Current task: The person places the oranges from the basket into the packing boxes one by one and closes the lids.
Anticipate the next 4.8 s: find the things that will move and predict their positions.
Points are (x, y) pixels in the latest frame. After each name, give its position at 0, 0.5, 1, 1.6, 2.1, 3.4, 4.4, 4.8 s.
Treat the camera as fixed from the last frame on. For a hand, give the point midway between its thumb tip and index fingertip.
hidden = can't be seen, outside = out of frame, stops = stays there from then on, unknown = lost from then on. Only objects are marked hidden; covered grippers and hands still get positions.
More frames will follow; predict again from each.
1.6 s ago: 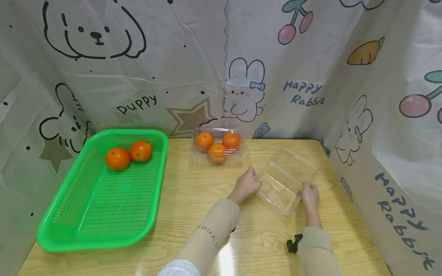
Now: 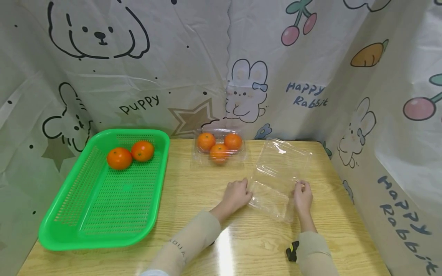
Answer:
clear plastic clamshell box: (278, 181) (274, 181) (269, 181) (262, 181) (255, 180) (236, 177) (224, 175) (222, 175)
left hand: (242, 189) (238, 190) (234, 192) (229, 194) (224, 196) (209, 194) (198, 193) (195, 193)
right hand: (291, 180) (286, 179) (281, 178) (273, 175) (267, 173) (249, 167) (238, 166) (235, 165)

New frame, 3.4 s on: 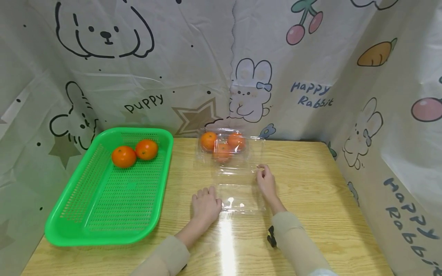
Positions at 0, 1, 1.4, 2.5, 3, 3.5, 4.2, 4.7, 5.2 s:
clear plastic clamshell box: (239, 176) (227, 175) stops
left hand: (211, 193) (201, 192) (198, 192) (197, 193) (197, 193) (197, 193) (197, 193) (197, 192) (196, 169)
right hand: (252, 167) (241, 165) (238, 165) (240, 169) (242, 178) (242, 184) stops

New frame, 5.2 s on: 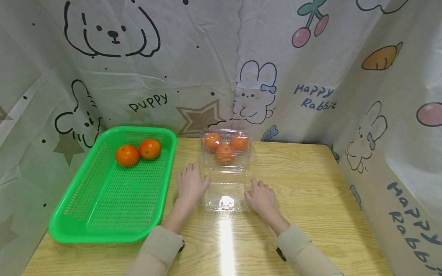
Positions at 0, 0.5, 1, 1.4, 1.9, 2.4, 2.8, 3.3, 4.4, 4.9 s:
left hand: (199, 169) (187, 147) (165, 134) (150, 133) (137, 136) (128, 143) (128, 147) (131, 149) (130, 153) (130, 153)

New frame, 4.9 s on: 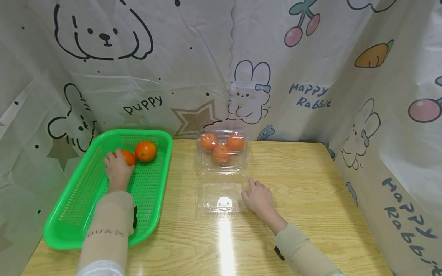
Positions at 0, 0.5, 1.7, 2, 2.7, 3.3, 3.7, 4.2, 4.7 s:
orange: (124, 159) (124, 151) (158, 126) (172, 125) (199, 137) (217, 150) (226, 161) (231, 173) (232, 181)
left hand: (125, 156) (124, 147) (158, 127) (171, 128) (197, 139) (216, 152) (224, 162) (231, 175) (231, 182)

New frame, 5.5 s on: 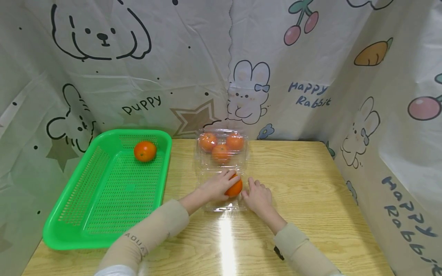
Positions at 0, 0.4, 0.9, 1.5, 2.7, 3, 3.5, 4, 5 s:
left hand: (230, 185) (232, 187) (232, 187) (232, 187) (228, 174) (220, 165) (207, 150) (195, 141) (166, 136)

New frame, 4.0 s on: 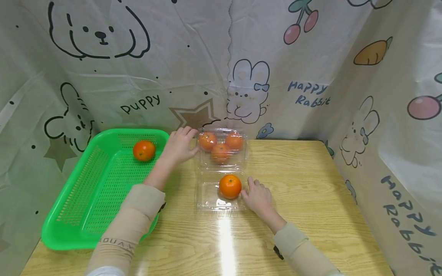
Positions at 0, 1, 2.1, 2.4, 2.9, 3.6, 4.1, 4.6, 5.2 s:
left hand: (194, 140) (165, 136) (150, 146) (149, 148) (149, 149) (148, 148) stops

